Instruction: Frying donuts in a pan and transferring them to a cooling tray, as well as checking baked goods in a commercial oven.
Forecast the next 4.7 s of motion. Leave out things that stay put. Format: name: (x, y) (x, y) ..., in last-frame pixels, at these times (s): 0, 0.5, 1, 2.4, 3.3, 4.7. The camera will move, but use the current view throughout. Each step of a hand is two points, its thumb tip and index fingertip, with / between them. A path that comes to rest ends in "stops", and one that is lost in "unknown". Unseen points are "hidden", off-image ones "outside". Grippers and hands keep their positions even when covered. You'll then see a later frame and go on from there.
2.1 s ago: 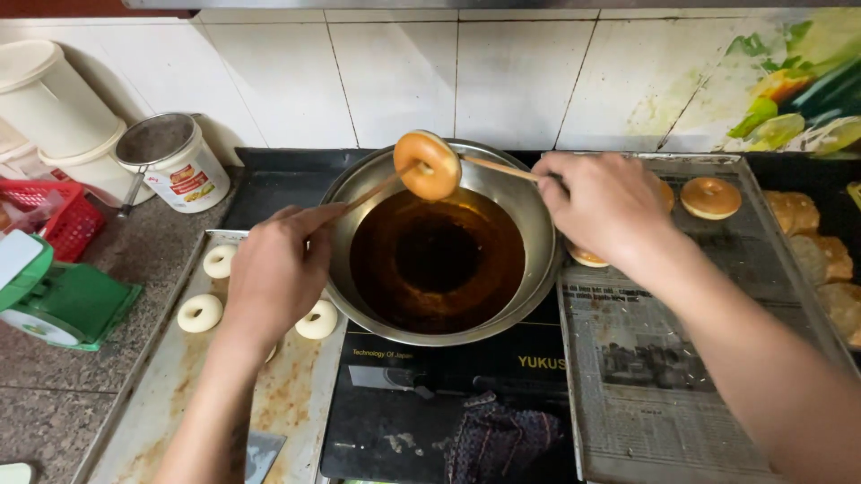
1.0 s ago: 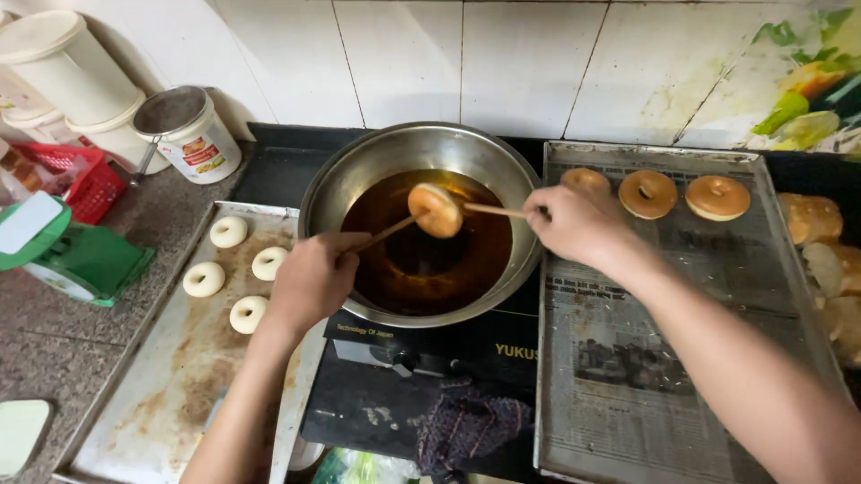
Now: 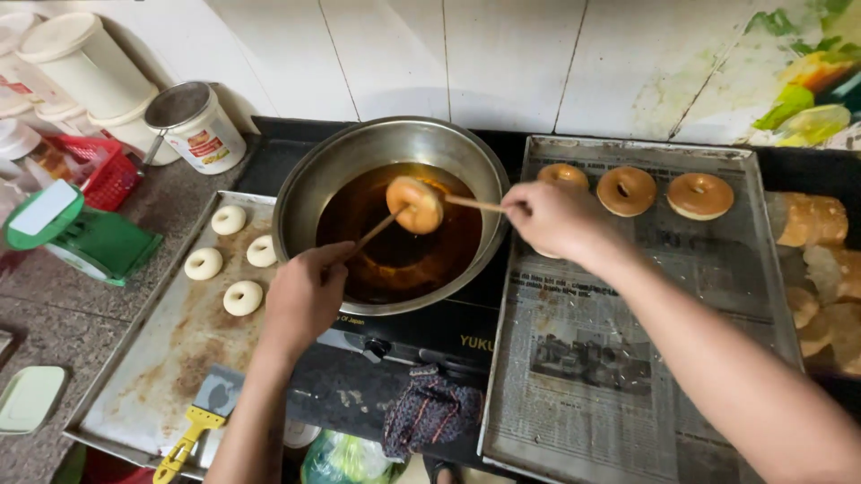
golden fried donut: (414, 204) (591, 243) (616, 259) (621, 239) stops
wooden chopstick: (371, 234) (579, 278) (622, 278) (651, 340) (559, 480) outside
wooden chopstick: (479, 204) (718, 224) (777, 300) (647, 318) outside outside
left hand: (337, 270)/(351, 248) (506, 338)/(523, 299) (556, 308)/(570, 285) (591, 370)/(598, 358) outside outside
right hand: (513, 213)/(504, 214) (748, 262)/(741, 250) (809, 347)/(790, 335) (595, 341)/(594, 328) (590, 480)/(590, 447) (261, 473)/(262, 461)

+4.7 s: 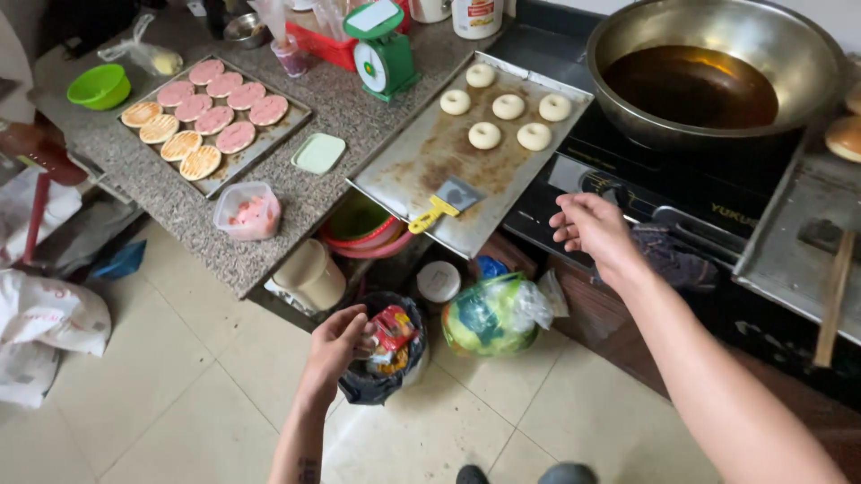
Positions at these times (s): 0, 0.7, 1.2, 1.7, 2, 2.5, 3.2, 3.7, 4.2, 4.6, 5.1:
yellow-handled scraper: (443, 206) (441, 209) (433, 171) (434, 150) (438, 156) (449, 158) (441, 136) (460, 129) (451, 141) (450, 145) (437, 148)
raw dough ring: (484, 134) (484, 134) (484, 134) (484, 134) (484, 134) (479, 133) (471, 80) (615, 8) (668, 54) (665, 68) (651, 36)
left hand: (359, 318)/(365, 308) (438, 229)/(428, 208) (418, 183)/(421, 165) (420, 156)/(421, 145) (425, 166)/(427, 152) (434, 166)/(439, 156) (430, 146)/(428, 129) (447, 143)/(447, 124) (439, 156)/(438, 137) (436, 160)/(437, 140) (424, 163)/(425, 142)
right hand: (566, 204)/(557, 203) (512, 142)/(512, 146) (491, 128)/(493, 128) (472, 149)/(482, 134) (474, 152)/(482, 138) (475, 146)/(483, 137) (472, 88)/(479, 85) (618, 12)/(621, 13) (672, 54)/(677, 58) (666, 76)/(676, 70) (658, 29)/(667, 24)

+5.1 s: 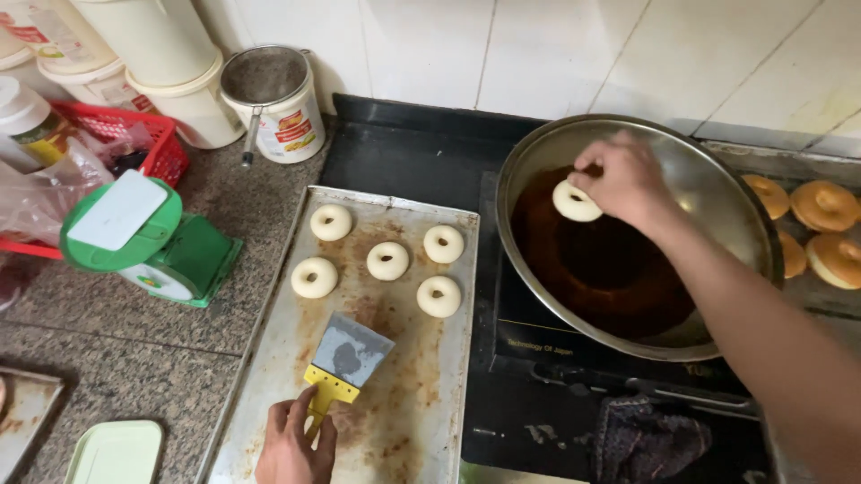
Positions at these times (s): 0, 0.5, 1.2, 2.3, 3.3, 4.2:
yellow-handled scraper: (332, 382) (282, 349) (272, 347) (278, 335) (337, 343) (350, 352)
raw dough ring: (313, 278) (313, 278) (313, 278) (314, 261) (593, 209) (622, 223)
left hand: (325, 425)/(313, 391) (269, 383)/(266, 357) (262, 380)/(258, 351) (271, 363)/(265, 341) (330, 382)/(318, 350) (342, 391)/(331, 361)
right hand: (577, 180)/(582, 170) (341, 249)/(348, 241) (319, 296)/(319, 277) (319, 275)/(324, 261) (589, 211)/(590, 210) (632, 233)/(639, 223)

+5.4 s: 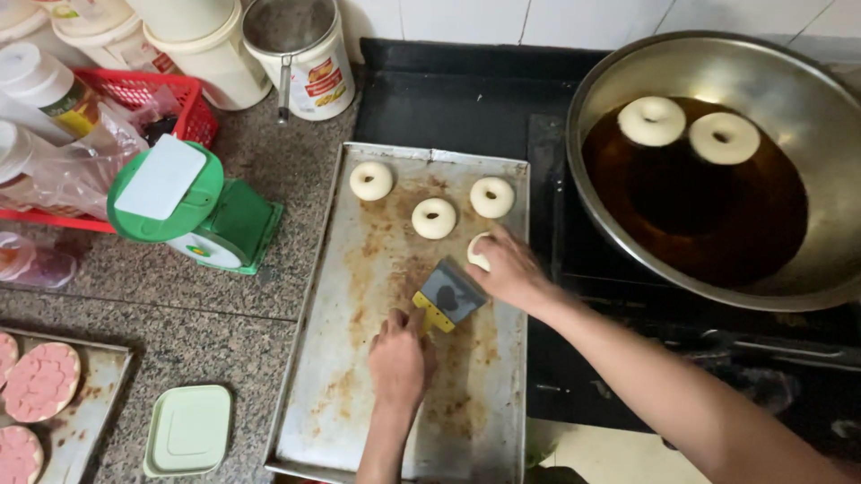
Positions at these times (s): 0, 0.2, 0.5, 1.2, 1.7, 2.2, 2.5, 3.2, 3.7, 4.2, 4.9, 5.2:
yellow-handled scraper: (435, 309) (435, 310) (440, 304) (455, 292) (439, 297) (429, 292) (432, 297) (434, 301) (421, 304) (398, 292) (393, 278) (398, 275)
raw dough ring: (482, 251) (482, 251) (482, 251) (483, 247) (471, 234) (560, 167) (736, 149) (738, 191) (777, 203) stops
left hand: (418, 337)/(420, 311) (420, 335)/(422, 311) (423, 320)/(433, 308) (436, 306)/(448, 297) (424, 317)/(424, 297) (419, 328)/(413, 297) (425, 334)/(418, 302) (429, 337)/(416, 308) (416, 341)/(403, 313) (390, 322)/(385, 295) (385, 302)/(383, 285) (393, 299)/(388, 283)
right hand: (472, 268)/(478, 255) (490, 269)/(495, 248) (483, 275)/(490, 255) (485, 270)/(491, 255) (471, 251)/(484, 236) (568, 183)/(567, 161) (735, 139)/(735, 153) (742, 203)/(744, 191) (763, 155)/(782, 149) (452, 216)/(461, 207) (430, 242)/(437, 221) (430, 240)/(435, 222)

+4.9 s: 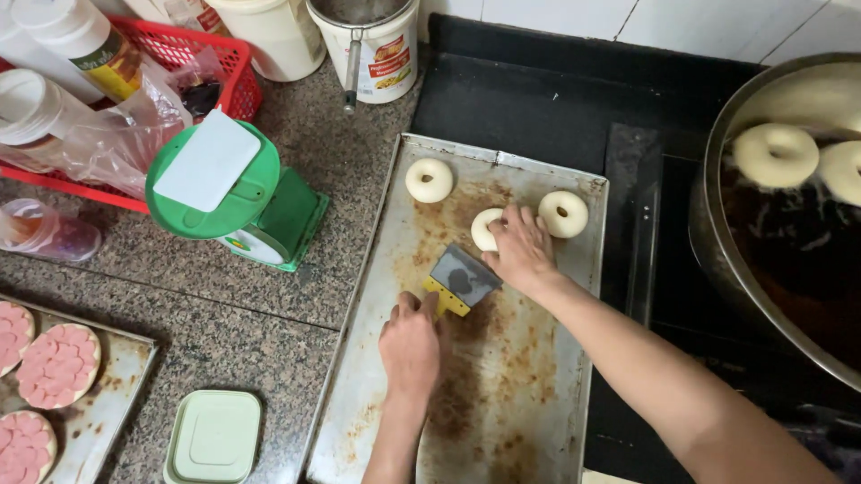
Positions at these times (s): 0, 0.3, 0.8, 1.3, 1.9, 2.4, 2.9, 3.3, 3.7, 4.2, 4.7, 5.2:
yellow-handled scraper: (448, 294) (452, 291) (462, 280) (455, 288) (471, 306) (470, 324) (459, 333) (448, 328) (405, 281) (391, 256) (393, 246) (403, 234)
raw dough ring: (488, 229) (488, 229) (490, 225) (499, 201) (702, 175) (787, 201) (729, 204) (765, 202) stops
left hand: (438, 320)/(436, 301) (445, 317)/(441, 298) (443, 303)/(445, 282) (442, 315)/(439, 288) (464, 343)/(454, 311) (457, 363)/(453, 330) (449, 372)/(441, 339) (440, 367)/(429, 335) (402, 317)/(391, 286) (385, 283)/(383, 262) (385, 275)/(385, 253) (397, 260)/(393, 244)
right hand: (487, 255)/(496, 233) (487, 253)/(495, 233) (492, 246)/(495, 224) (500, 213)/(511, 201) (718, 186)/(700, 160) (797, 207)/(790, 196) (735, 220)/(736, 200) (765, 158)/(775, 138) (536, 154)/(545, 138) (424, 203)/(427, 183) (421, 207)/(424, 182) (426, 202)/(428, 183)

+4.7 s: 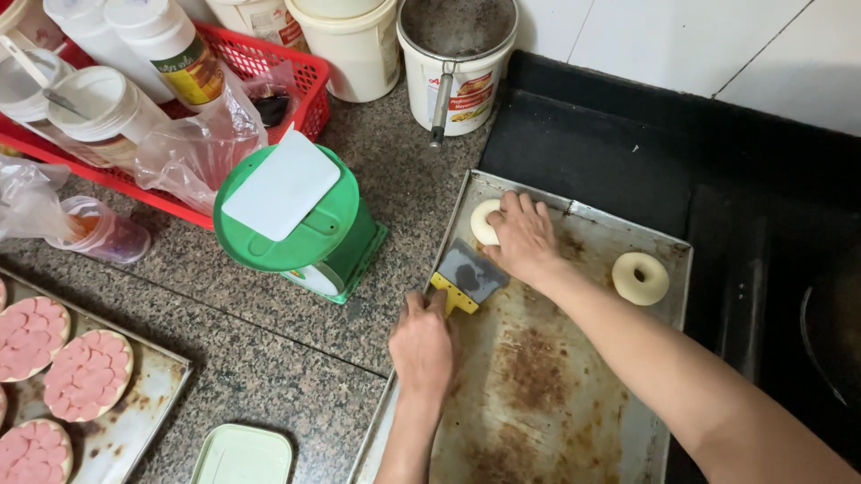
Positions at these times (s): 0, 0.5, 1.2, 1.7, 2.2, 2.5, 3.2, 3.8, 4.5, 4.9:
yellow-handled scraper: (455, 290) (467, 278) (454, 307) (512, 348) (559, 375) (565, 388) (559, 398) (566, 348) (564, 318) (574, 312)
raw dough ring: (487, 222) (490, 220) (505, 191) (772, 216) outside outside outside stops
left hand: (444, 322)/(445, 297) (457, 307)/(455, 288) (451, 338)/(439, 311) (498, 395)/(490, 354) (547, 423)/(532, 380) (557, 435)/(538, 391) (553, 444)/(530, 402) (559, 386)/(549, 344) (543, 333)/(553, 320) (552, 329)/(561, 315)
right hand: (487, 250)/(493, 223) (493, 245)/(497, 225) (503, 198)/(519, 191) (790, 232)/(785, 205) outside outside outside (650, 297)/(657, 274) (610, 298)/(629, 280) (615, 297)/(634, 284)

